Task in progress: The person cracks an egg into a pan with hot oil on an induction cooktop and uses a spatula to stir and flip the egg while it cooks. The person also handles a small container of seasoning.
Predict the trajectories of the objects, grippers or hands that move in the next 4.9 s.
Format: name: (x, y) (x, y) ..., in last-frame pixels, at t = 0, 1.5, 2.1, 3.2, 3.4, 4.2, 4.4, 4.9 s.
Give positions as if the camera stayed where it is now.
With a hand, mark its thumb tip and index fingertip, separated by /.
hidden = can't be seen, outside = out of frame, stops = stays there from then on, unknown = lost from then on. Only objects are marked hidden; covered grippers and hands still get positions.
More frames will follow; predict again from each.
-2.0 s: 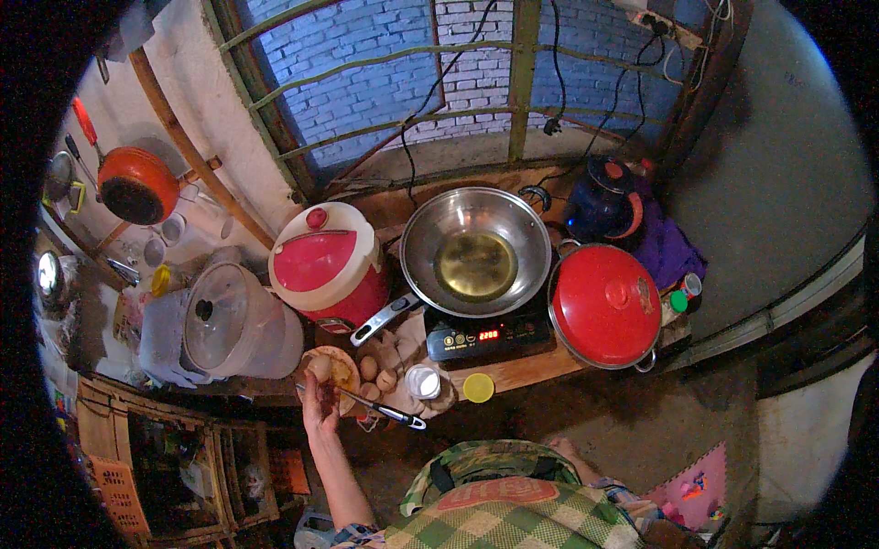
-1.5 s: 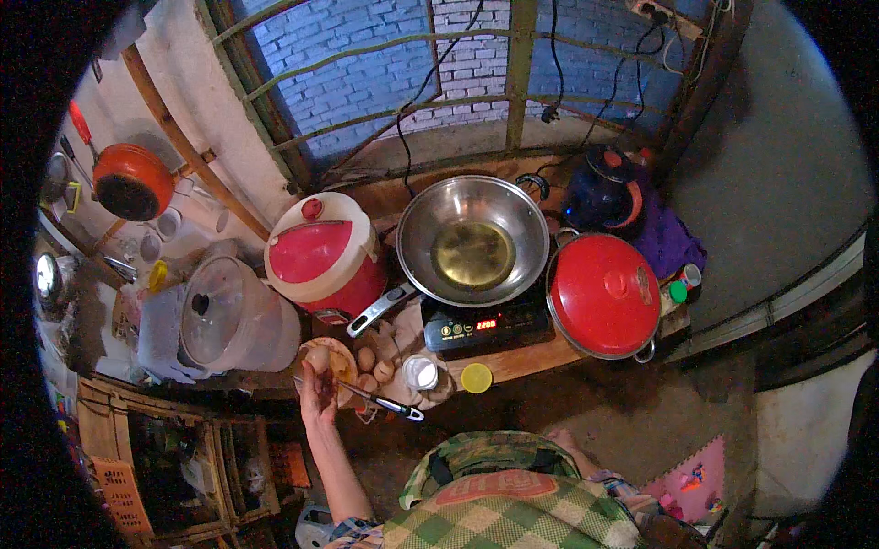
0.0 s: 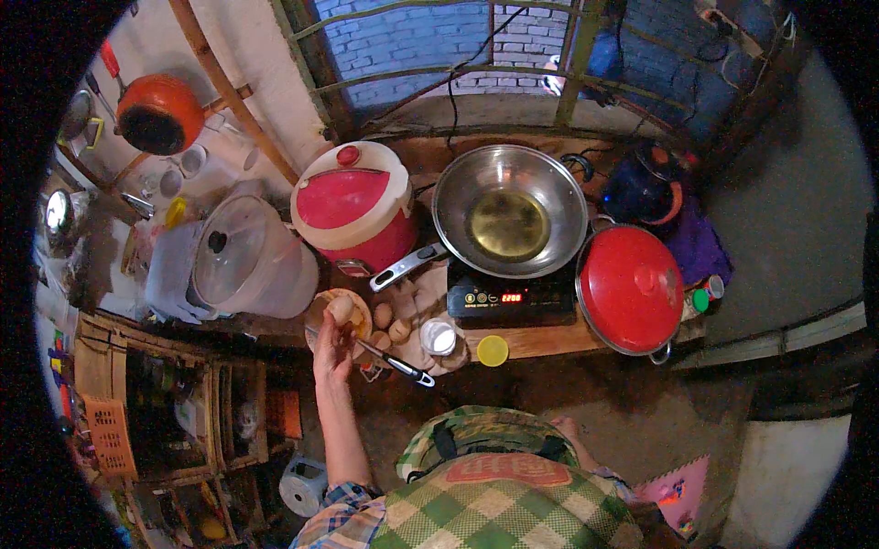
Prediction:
brown egg (shell): (339, 309) (357, 299) (391, 303) (522, 194) (518, 194) (514, 201) stops
left hand: (327, 308)/(338, 306) (340, 302)/(351, 303) (377, 307)/(387, 303) (520, 193)/(515, 193) (520, 194)/(512, 190) (510, 202)/(504, 198) stops
right hand: (568, 419)/(558, 421) (569, 419)/(560, 421) (530, 374)/(529, 379) (529, 189)/(529, 191) (524, 192)/(525, 193) (515, 198)/(517, 193) stops

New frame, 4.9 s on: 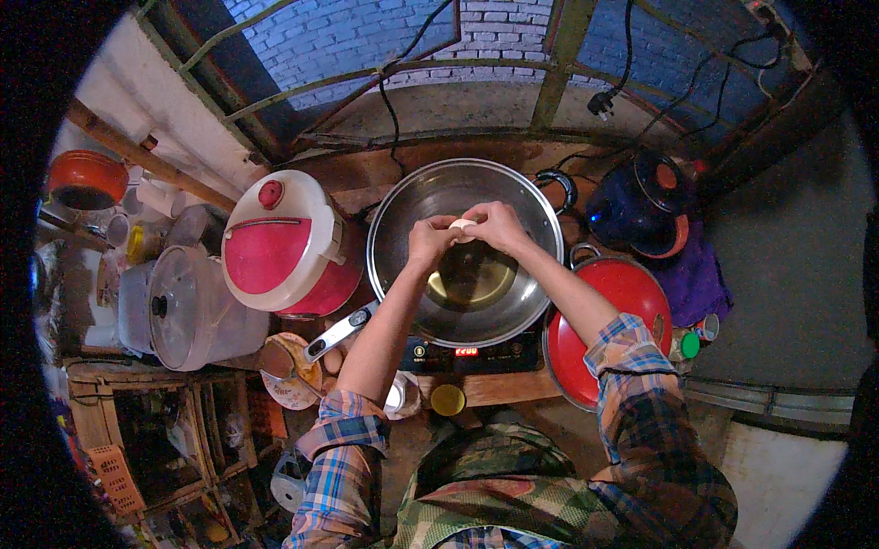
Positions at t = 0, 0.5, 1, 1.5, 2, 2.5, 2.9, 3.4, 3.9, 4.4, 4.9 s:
brown egg (shell): (463, 228) (464, 226) (464, 228) (460, 222) (456, 203) (459, 188) (459, 195) (441, 234) (307, 422) (377, 322) (355, 364)
left hand: (459, 232)/(453, 222) (460, 233)/(454, 220) (458, 237)/(456, 224) (454, 237)/(450, 214) (447, 224)/(440, 187) (450, 207)/(443, 163) (448, 207)/(435, 173) (432, 245)/(423, 224) (252, 480)/(234, 471) (307, 539)/(301, 532) (355, 459)/(348, 446)
right hand: (462, 232)/(467, 220) (465, 230)/(468, 219) (472, 232)/(469, 219) (471, 225)/(464, 211) (466, 203)/(460, 191) (474, 185)/(470, 173) (482, 200)/(477, 184) (464, 231)/(453, 218) (321, 418)/(320, 402) (377, 327)/(379, 320) (393, 445)/(391, 438)

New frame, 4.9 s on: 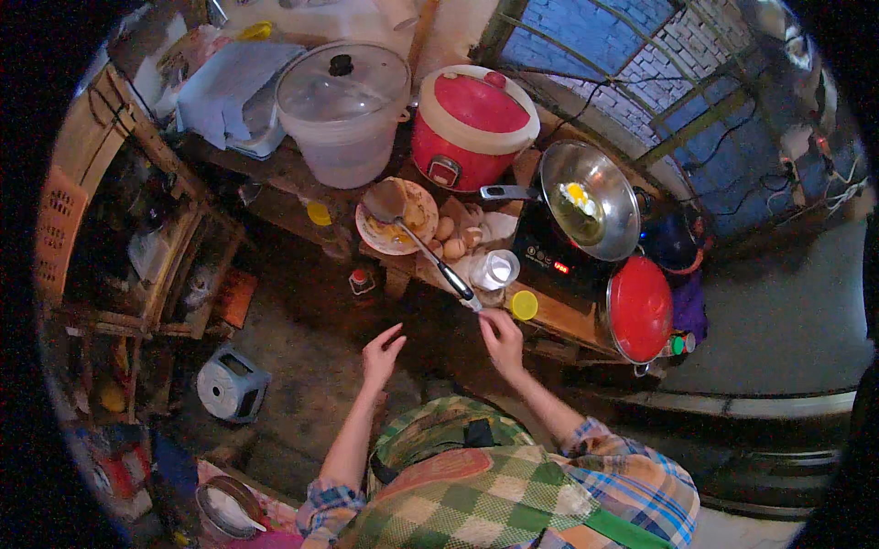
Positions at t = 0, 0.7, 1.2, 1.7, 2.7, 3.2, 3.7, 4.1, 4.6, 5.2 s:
small clear seasoning jar: (497, 269) (497, 269) (497, 269) (497, 269) (506, 267) (520, 272) (525, 262) (494, 259) (460, 261) (355, 340)
left hand: (401, 339)/(397, 324) (419, 290)/(412, 280) (422, 288)/(421, 284) (435, 285)/(420, 276) (485, 277)/(512, 241) (504, 288)/(527, 247) (516, 285)/(521, 240) (497, 282)/(489, 237) (478, 284)/(452, 241) (375, 360)/(326, 342)
right hand: (481, 320)/(482, 312) (485, 313)/(485, 306) (492, 311)/(494, 308) (515, 308)/(520, 307) (549, 297)/(555, 290) (529, 278)/(528, 275) (554, 253)/(555, 252) (604, 179)/(609, 179) (607, 171)/(615, 171) (475, 260)/(470, 244)

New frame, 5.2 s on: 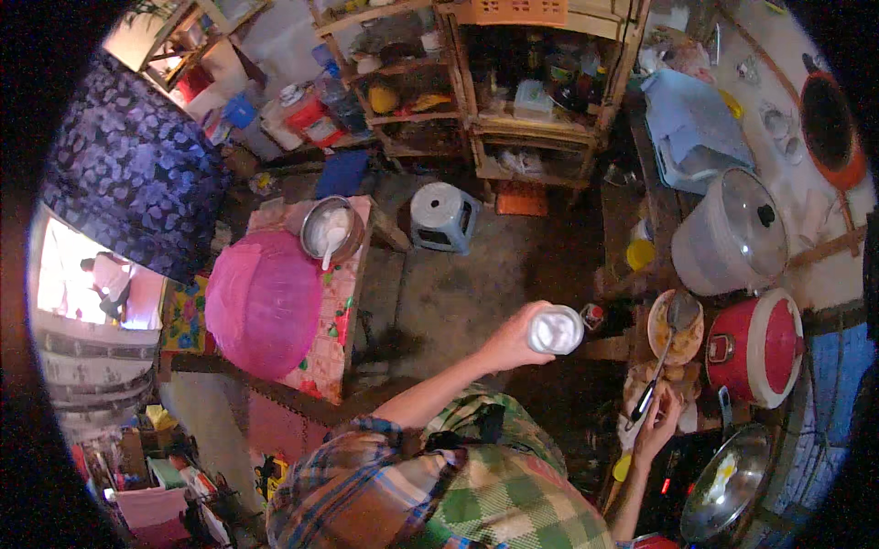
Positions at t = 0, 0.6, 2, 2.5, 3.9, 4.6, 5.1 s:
metal spatula with black handle: (659, 364) (659, 364) (698, 529) (706, 527) (706, 529) (718, 523) (718, 522)
small clear seasoning jar: (555, 331) (498, 305) (553, 335) (564, 360) (559, 353) stops
egg white and yolk: (722, 476) (722, 476) (722, 476) (722, 476) (734, 467) stops
left hand: (546, 357)/(542, 306) (500, 330)/(497, 287) (536, 355)/(561, 312) (549, 383)/(575, 339) (543, 373)/(572, 331) stops
right hand: (658, 400)/(668, 389) (627, 427)/(638, 418) outside/(699, 545) (701, 545)/(706, 542) outside/(708, 545) (710, 545)/(716, 541) (708, 546)/(716, 542)

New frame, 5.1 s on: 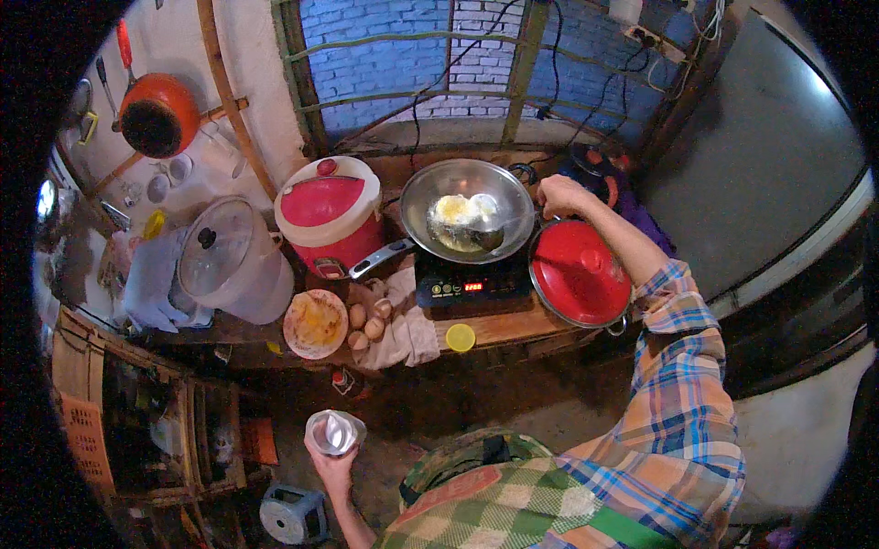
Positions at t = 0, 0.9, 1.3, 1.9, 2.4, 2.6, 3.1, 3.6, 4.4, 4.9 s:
metal spatula with black handle: (516, 220) (515, 213) (512, 209) (533, 222) (518, 201) (532, 218) (529, 220) (531, 228) (518, 213) (520, 217)
right hand: (549, 217)/(546, 207) (552, 216)/(548, 207) (548, 215)/(543, 203) (565, 219)/(560, 208) (555, 205)/(550, 192) (567, 209)/(562, 200) (561, 216)/(555, 206) (560, 221)/(553, 212) (550, 219)/(545, 208) (553, 220)/(548, 208)

